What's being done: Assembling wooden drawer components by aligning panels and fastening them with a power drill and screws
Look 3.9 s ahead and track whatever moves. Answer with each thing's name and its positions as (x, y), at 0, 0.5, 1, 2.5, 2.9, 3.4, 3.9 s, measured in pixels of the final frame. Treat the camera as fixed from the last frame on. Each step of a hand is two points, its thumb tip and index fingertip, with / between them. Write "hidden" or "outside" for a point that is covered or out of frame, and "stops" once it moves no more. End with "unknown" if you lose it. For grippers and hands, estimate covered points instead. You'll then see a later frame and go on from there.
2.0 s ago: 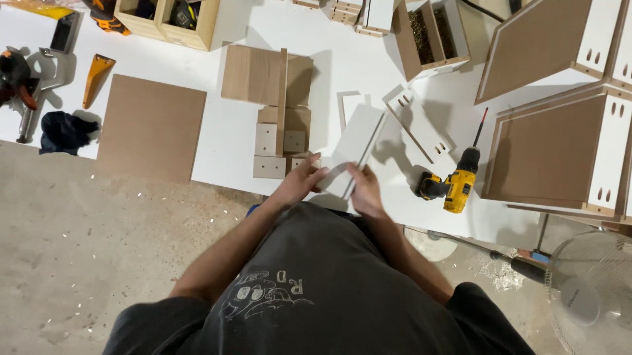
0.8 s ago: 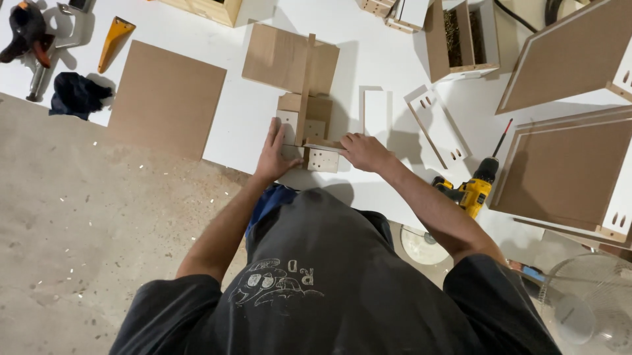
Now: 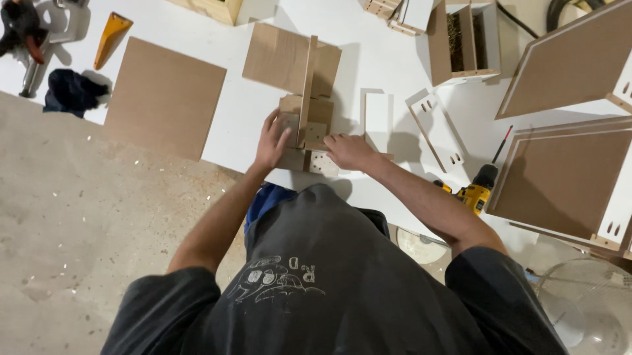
white drawer panel with groove and pocket holes: (348, 152) (349, 154) (347, 154) (333, 151) stops
yellow DeWalt cordless drill: (476, 195) (476, 195) (476, 195) (436, 204) (436, 206) (446, 203) (470, 221)
left hand: (291, 133)/(287, 118) (310, 131)/(301, 107) (308, 132)/(301, 106) (447, 54)/(443, 56) (453, 58)/(446, 60) (401, 160)/(399, 156) (437, 147)/(432, 145)
right hand: (326, 156)/(327, 146) (316, 149)/(318, 144) (316, 157)/(319, 142) (441, 199)/(438, 194) (436, 188)/(435, 189) (439, 184)/(449, 191) (445, 217)/(446, 223)

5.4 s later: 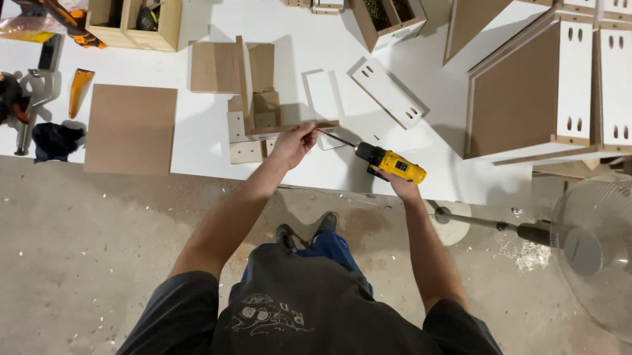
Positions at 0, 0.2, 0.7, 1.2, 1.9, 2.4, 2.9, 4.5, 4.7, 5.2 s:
yellow DeWalt cordless drill: (394, 165) (398, 159) (397, 158) (398, 149) (398, 149) (398, 149) (398, 149) (393, 165) (362, 166) (347, 149)
small screw: (318, 129) (323, 124) (313, 118) (314, 111) (314, 111) (314, 111) (314, 111) hidden (276, 146) (274, 129)
left hand: (312, 125)/(313, 128) (319, 119)/(319, 122) (301, 125)/(301, 130) (243, 147)/(256, 112) (242, 144)/(250, 118) (259, 132)/(242, 122) (268, 124)/(258, 119) (278, 126)/(268, 121) stops
right hand: (369, 166)/(383, 172) (376, 157)/(388, 162) (384, 167)/(400, 156) (254, 166)/(263, 152) (246, 153)/(257, 140) (247, 154)/(260, 141) (249, 154)/(260, 142) (379, 174)/(386, 171) (350, 180)/(351, 177) (332, 159)/(332, 163)

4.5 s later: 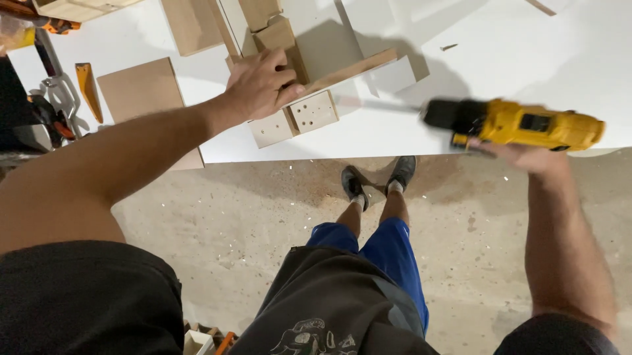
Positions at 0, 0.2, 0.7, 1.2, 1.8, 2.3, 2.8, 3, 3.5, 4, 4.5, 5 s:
white drawer panel with groove and pocket holes: (334, 78) (334, 78) (333, 79) (335, 80) (338, 78) (337, 80) (337, 79) (337, 79) (336, 82) (326, 86) (321, 87) (321, 87)
yellow DeWalt cordless drill: (513, 123) (448, 134) (418, 106) (411, 103) (404, 94) (403, 95) (401, 94) (400, 94) (397, 96) (394, 197) (498, 254) (530, 258)
small screw: hidden (301, 135) (292, 105) (288, 107) hidden hidden hidden hidden hidden hidden hidden hidden
left hand: (301, 89)/(289, 82) (302, 88)/(288, 83) (301, 88)/(288, 83) (303, 88)/(288, 83) (303, 89)/(289, 83) (304, 87)/(289, 81) (305, 88)/(289, 81) (304, 88)/(289, 80) (304, 90)/(290, 79) (306, 89)/(291, 76) (450, 49)/(444, 54) (452, 111)/(452, 108)
right hand: (483, 142)/(497, 135) (426, 161)/(428, 154) (394, 128)/(396, 132) (387, 125)/(388, 129) (382, 121)/(388, 122) (380, 121)/(386, 122) (378, 121)/(383, 122) (377, 122)/(382, 122) (376, 121)/(380, 123) (366, 196)/(365, 211) (459, 243)/(454, 245) (481, 247)/(479, 255)

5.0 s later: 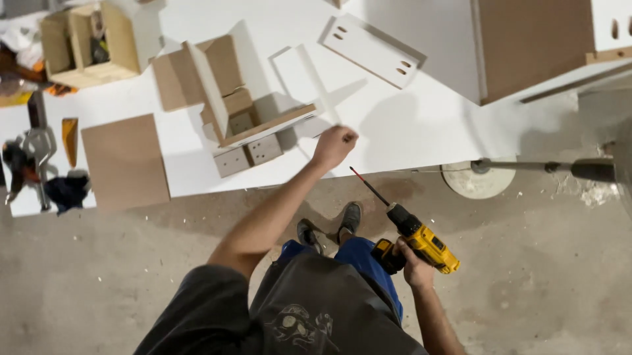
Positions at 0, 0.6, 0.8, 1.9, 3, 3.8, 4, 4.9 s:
yellow DeWalt cordless drill: (425, 243) (356, 242) (346, 252) (339, 215) (325, 182) (320, 137) (321, 135) (318, 131)
small screw: hidden (247, 210) (232, 219) (236, 179) (225, 184) (238, 146) hidden hidden
left hand: (355, 142)/(356, 142) (247, 206)/(245, 207) (234, 214)/(233, 217) (245, 201)/(244, 199) (245, 194)/(238, 193) (222, 113)/(227, 122) stops
right hand: (393, 240)/(394, 248) (334, 248)/(328, 243) (324, 257)/(323, 258) (312, 229)/(324, 237) (306, 193)/(317, 205) (307, 152)/(311, 154) stops

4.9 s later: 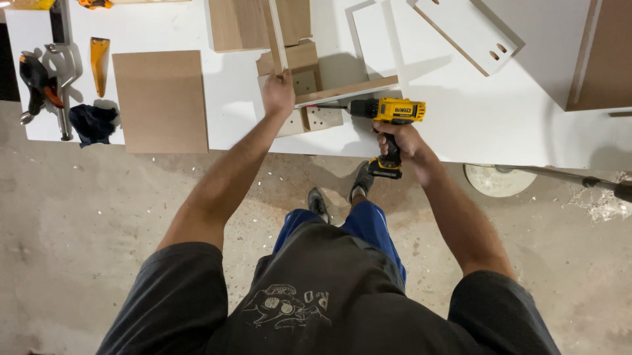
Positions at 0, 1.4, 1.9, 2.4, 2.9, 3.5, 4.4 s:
yellow DeWalt cordless drill: (392, 110) (390, 221) (375, 245) (370, 254) (366, 255) (399, 219) (411, 120)
small screw: hidden (298, 169) (281, 196) (282, 181) (283, 177) (297, 173) (308, 107)
left hand: (291, 73)/(288, 81) (282, 184)/(289, 180) (275, 183)/(280, 182) (277, 173)/(282, 170) (279, 169)/(284, 165) (298, 166)/(298, 162) (296, 109)/(282, 101)
right hand: (373, 127)/(378, 131) (364, 224)/(367, 239) (348, 247)/(352, 261) (355, 255)/(363, 263) (373, 265)/(380, 265) (374, 224)/(370, 222) (390, 135)/(390, 136)

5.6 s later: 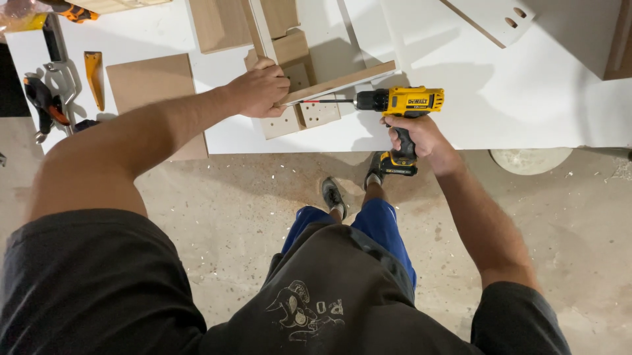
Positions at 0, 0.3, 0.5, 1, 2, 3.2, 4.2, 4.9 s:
yellow DeWalt cordless drill: (405, 101) (404, 99) (403, 99) (397, 96) (393, 102) (391, 104) (481, 116) (495, 87)
left hand: (283, 108)/(271, 100) (283, 110)/(271, 100) (281, 108)/(271, 99) (281, 108)/(269, 100) (278, 105)/(276, 95) (280, 106)/(276, 94) (289, 104)/(283, 86) (287, 93)/(286, 87)
right hand: (385, 120)/(386, 122) (386, 120)/(386, 122) (384, 118)/(384, 121) (379, 115)/(381, 119) (372, 120)/(375, 127) (370, 120)/(373, 127) (450, 120)/(455, 118) (413, 151)/(425, 144)

